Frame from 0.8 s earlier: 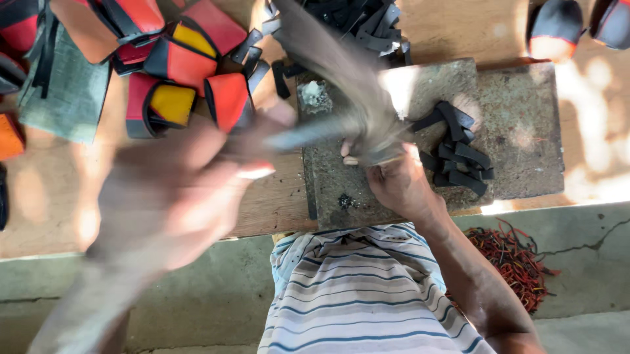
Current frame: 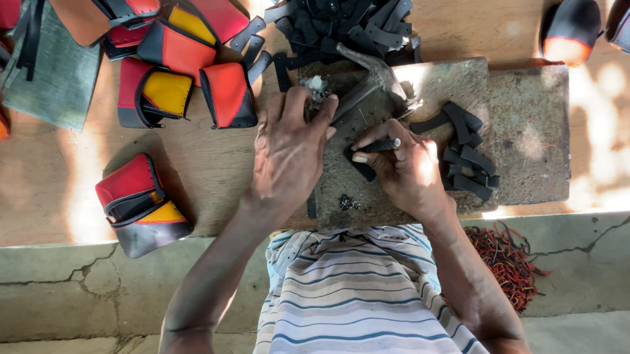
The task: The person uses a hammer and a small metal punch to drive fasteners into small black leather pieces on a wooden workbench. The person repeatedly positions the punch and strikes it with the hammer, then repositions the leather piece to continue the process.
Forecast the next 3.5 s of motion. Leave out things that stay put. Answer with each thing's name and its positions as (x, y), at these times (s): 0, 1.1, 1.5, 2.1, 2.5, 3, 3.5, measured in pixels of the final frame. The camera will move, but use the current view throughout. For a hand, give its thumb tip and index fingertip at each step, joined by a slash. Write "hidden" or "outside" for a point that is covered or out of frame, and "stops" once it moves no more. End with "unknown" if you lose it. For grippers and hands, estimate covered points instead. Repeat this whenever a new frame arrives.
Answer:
metal claw hammer: (352, 97) (332, 112) (332, 112) (332, 112) (339, 106) (344, 119) (343, 105)
small metal punch: (382, 146) (420, 136) (404, 145) (396, 147) (387, 153) stops
left hand: (324, 130)/(328, 99) (357, 166)/(351, 152) (356, 167)/(351, 149) (355, 167)/(352, 151) (322, 137)/(306, 115) (296, 140)/(309, 100) (302, 135)/(315, 94)
right hand: (364, 156)/(364, 144) (400, 144)/(402, 136) (391, 150)/(392, 141) (387, 149)/(385, 141) (387, 157)/(376, 147) (387, 154)/(379, 147) (395, 162)/(381, 150)

